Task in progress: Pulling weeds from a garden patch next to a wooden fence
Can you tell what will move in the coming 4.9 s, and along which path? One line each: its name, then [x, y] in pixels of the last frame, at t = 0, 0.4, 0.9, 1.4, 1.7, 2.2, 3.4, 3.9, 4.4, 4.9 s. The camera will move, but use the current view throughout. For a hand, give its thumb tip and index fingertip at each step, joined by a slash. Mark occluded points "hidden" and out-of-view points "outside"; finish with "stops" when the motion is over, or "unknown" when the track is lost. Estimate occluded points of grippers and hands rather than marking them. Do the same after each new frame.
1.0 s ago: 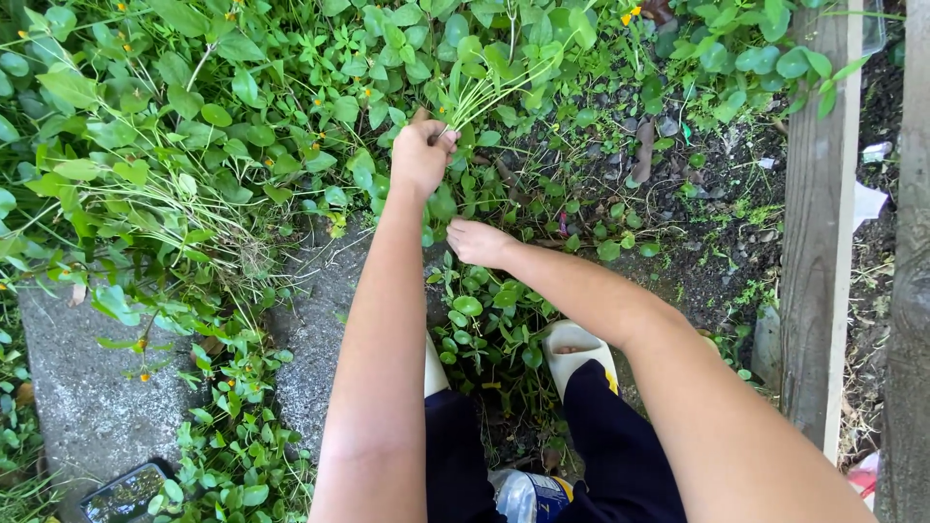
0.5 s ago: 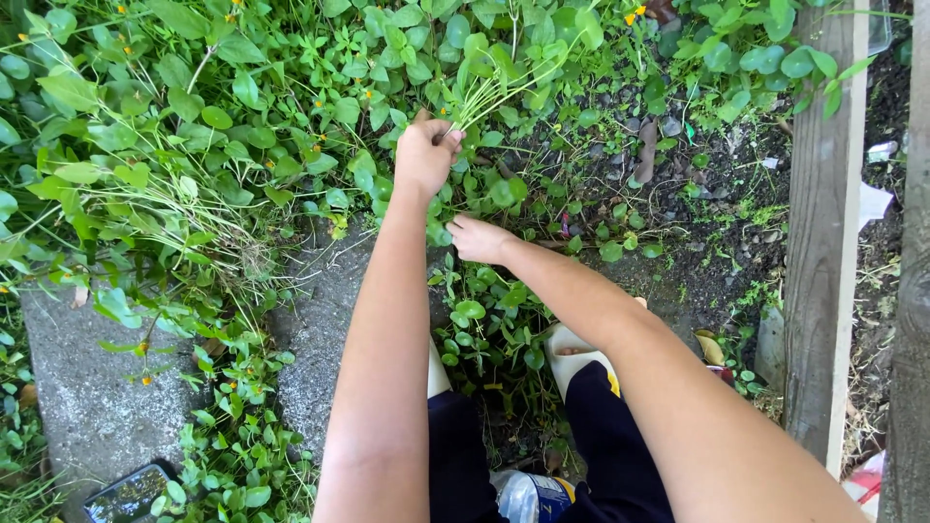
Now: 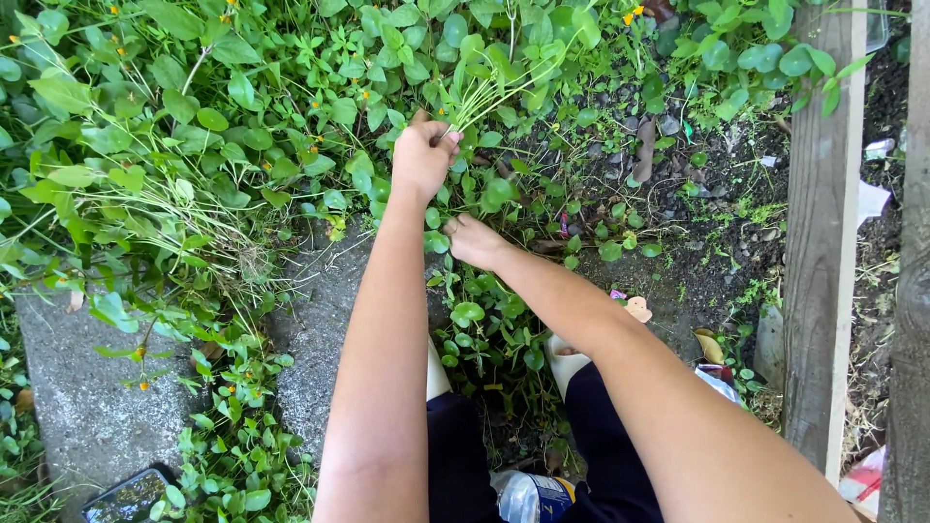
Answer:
bunch of long-stemmed green weeds: [484, 92] [480, 94] [479, 95] [481, 92] [498, 108] [488, 104] [488, 88] [515, 93] [503, 104] [473, 76]
left hand: [456, 132]/[465, 136] [453, 134]/[460, 137] [453, 136]/[460, 140] [451, 135]/[458, 137] [470, 153]/[474, 153] [455, 143]/[462, 146] [460, 135]/[469, 142] [487, 153]/[489, 159] [471, 148]/[470, 160] [443, 129]/[452, 130]
right hand: [460, 242]/[461, 243] [464, 242]/[464, 242] [467, 242]/[467, 252] [476, 236]/[471, 231] [481, 187]/[484, 183] [472, 171]/[477, 157] [495, 226]/[488, 225] [492, 158]/[504, 150] [509, 133]/[496, 137] [468, 193]/[472, 199]

